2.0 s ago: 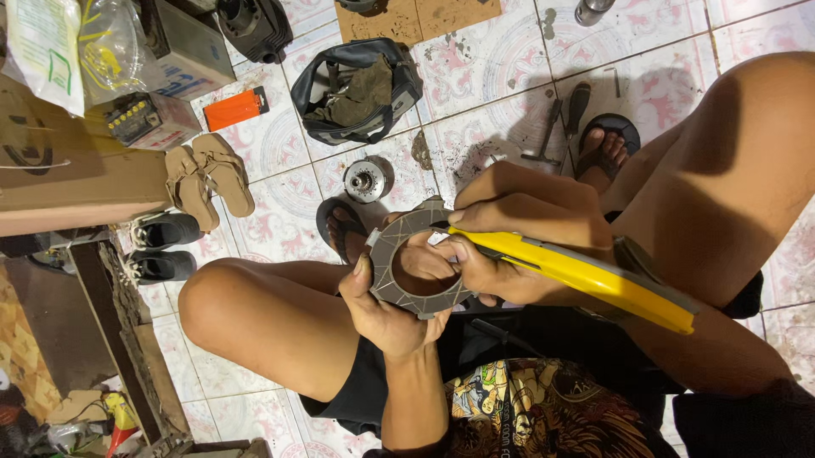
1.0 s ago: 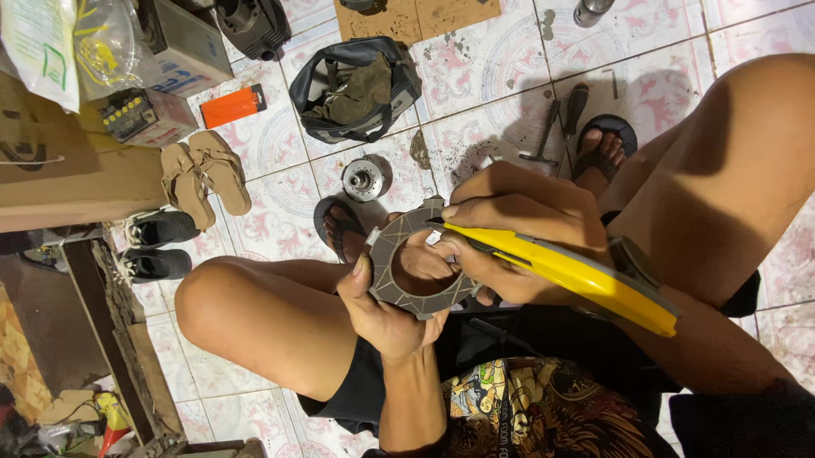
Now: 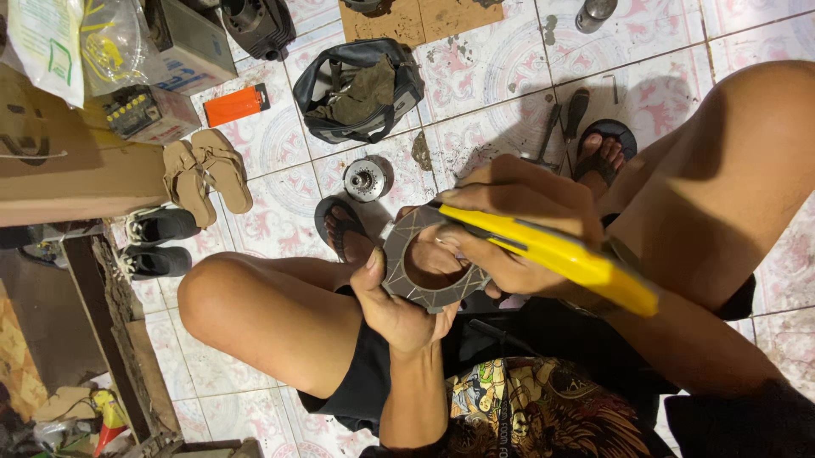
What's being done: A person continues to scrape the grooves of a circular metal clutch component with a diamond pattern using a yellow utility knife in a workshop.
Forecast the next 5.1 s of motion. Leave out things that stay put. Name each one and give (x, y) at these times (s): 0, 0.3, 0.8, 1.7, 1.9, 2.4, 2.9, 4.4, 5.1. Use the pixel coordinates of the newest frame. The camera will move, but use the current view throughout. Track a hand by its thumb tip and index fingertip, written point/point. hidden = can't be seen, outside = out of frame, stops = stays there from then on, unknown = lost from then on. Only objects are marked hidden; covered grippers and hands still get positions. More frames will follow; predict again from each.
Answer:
ring-shaped grooved clutch plate: (434, 257) (425, 255) (419, 257) (418, 258) (418, 260) (420, 258) stops
yellow utility knife: (550, 251) (587, 257) (561, 281) (549, 291) (545, 291) (537, 291) (537, 285) (530, 284) (565, 286)
left hand: (376, 262)/(422, 226) (364, 263)/(410, 222) (359, 263)/(397, 219) (358, 266)/(395, 226) (362, 264)/(402, 222) (364, 263)/(416, 224) (367, 268)/(402, 221) (374, 264)/(421, 227) (367, 265)/(411, 226)
right hand: (442, 238)/(447, 204) (469, 246)/(488, 219) (461, 258)/(457, 224) (460, 269)/(446, 236) (457, 268)/(444, 235) (452, 267)/(443, 234) (450, 257)/(445, 226) (444, 249)/(461, 227) (466, 254)/(474, 235)

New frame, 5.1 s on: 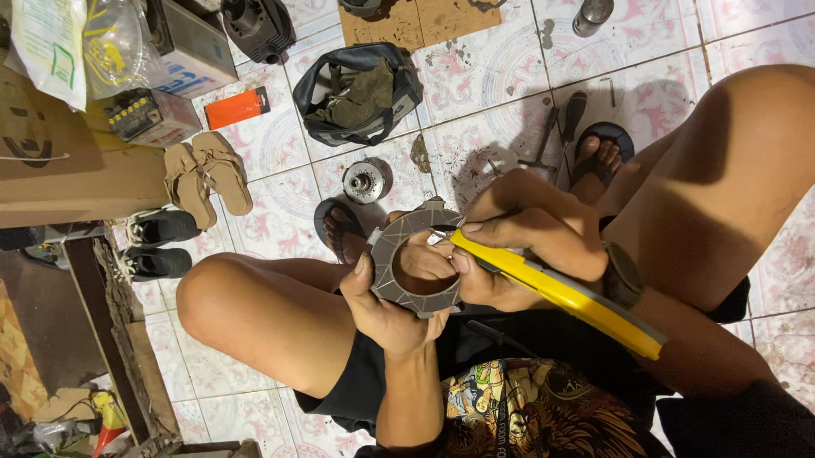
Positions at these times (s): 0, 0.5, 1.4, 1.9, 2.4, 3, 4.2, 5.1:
yellow utility knife: (555, 288) (560, 288) (556, 279) (557, 277) (565, 279) (556, 273) (557, 273) (549, 269)
left hand: (363, 267)/(406, 228) (362, 269)/(410, 228) (367, 267)/(402, 225) (366, 268)/(381, 223) (363, 270)/(414, 228) (367, 267)/(405, 225) (369, 266)/(418, 225) (372, 267)/(419, 231)
right hand: (458, 256)/(467, 237) (460, 257)/(478, 240) (459, 252)/(472, 231) (460, 245)/(470, 230) (464, 238)/(479, 237) (458, 246)/(465, 221) (458, 242)/(474, 224) (452, 237)/(466, 217)

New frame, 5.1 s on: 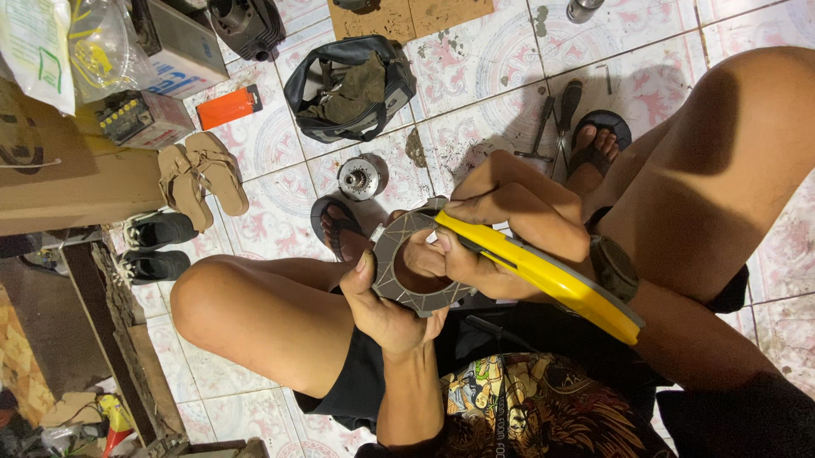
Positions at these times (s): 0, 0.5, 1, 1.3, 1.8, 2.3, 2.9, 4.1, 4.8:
yellow utility knife: (540, 268) (541, 259) (537, 269) (533, 274) (536, 279) (560, 278) (556, 281) (534, 286) (535, 291)
left hand: (364, 268)/(411, 229) (363, 266)/(422, 234) (364, 267)/(408, 224) (361, 265)/(410, 226) (362, 267)/(416, 232) (361, 267)/(427, 232) (361, 264)/(429, 236) (363, 267)/(415, 236) (366, 266)/(422, 237)
right hand: (440, 237)/(454, 216) (454, 235)/(440, 231) (434, 240)/(451, 214) (433, 237)/(451, 220) (443, 238)/(462, 232) (451, 248)/(470, 228) (449, 249)/(471, 232) (435, 246)/(454, 225) (447, 240)/(458, 222)

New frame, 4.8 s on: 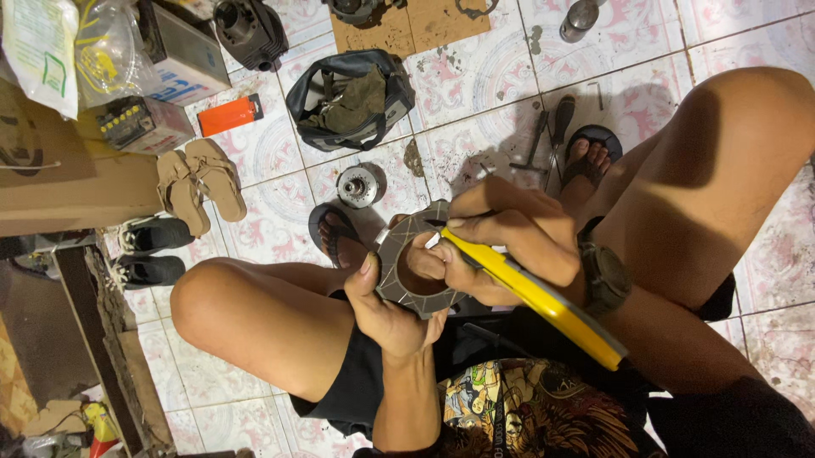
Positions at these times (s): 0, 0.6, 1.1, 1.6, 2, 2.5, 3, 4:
yellow utility knife: (534, 291) (529, 275) (545, 288) (544, 295) (539, 295) (539, 292) (538, 301) (528, 225)
right hand: (449, 242)/(460, 225) (436, 247)/(450, 222) (451, 249)/(461, 229) (447, 252)/(460, 241) (443, 256)/(453, 238) (440, 264)/(457, 238) (443, 264)/(462, 242) (437, 214)/(461, 151)

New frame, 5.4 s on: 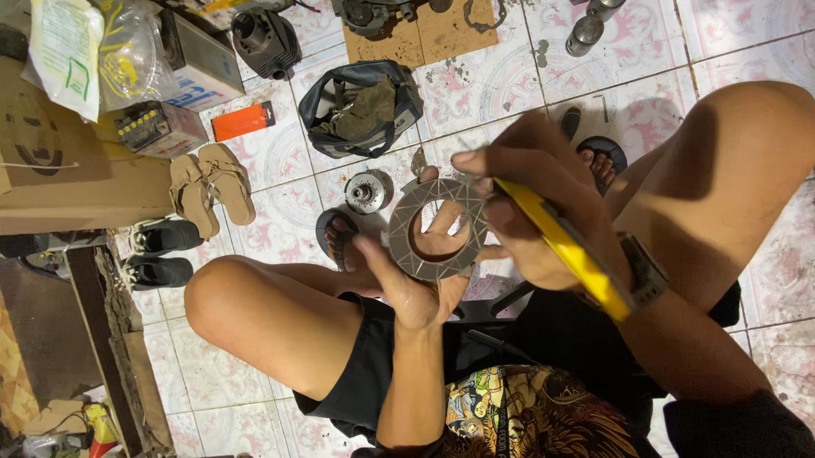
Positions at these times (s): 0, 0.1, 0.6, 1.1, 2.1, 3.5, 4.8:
yellow utility knife: (560, 242) (581, 252) (505, 297) (498, 299) stops
left hand: (361, 243)/(430, 178) (376, 239)/(424, 174) (382, 260)/(411, 189) (407, 268)/(412, 197) (416, 269)/(418, 193) (418, 256)/(423, 172) (435, 264)/(413, 200)
right hand: (489, 214)/(467, 173) (497, 222)/(469, 179) (425, 265)/(444, 247) (421, 261)/(439, 249) (424, 269)/(440, 246) (428, 271)/(445, 247) (428, 256)/(441, 241)

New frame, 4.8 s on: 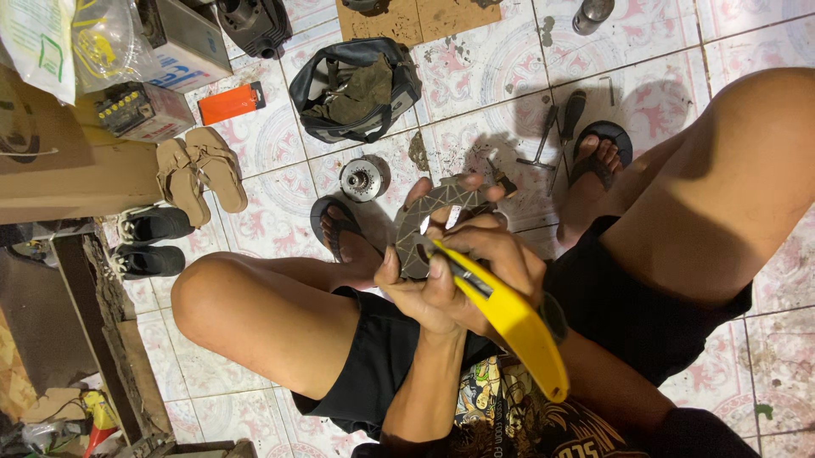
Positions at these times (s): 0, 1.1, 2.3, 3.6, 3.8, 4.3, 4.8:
yellow utility knife: (507, 310) (510, 306) (504, 307) (504, 310) (512, 304) (560, 300) (521, 233)
left hand: (437, 267)/(414, 195) (445, 270)/(401, 219) (448, 267)/(391, 237) (442, 264)/(380, 255) (440, 258)/(377, 253) (418, 256)/(391, 232) (351, 238)/(443, 187)
right hand: (431, 262)/(445, 244) (432, 261)/(447, 242) (431, 268)/(445, 244) (429, 264)/(444, 246) (431, 266)/(447, 244) (486, 255)/(489, 235) (437, 247)/(484, 171)

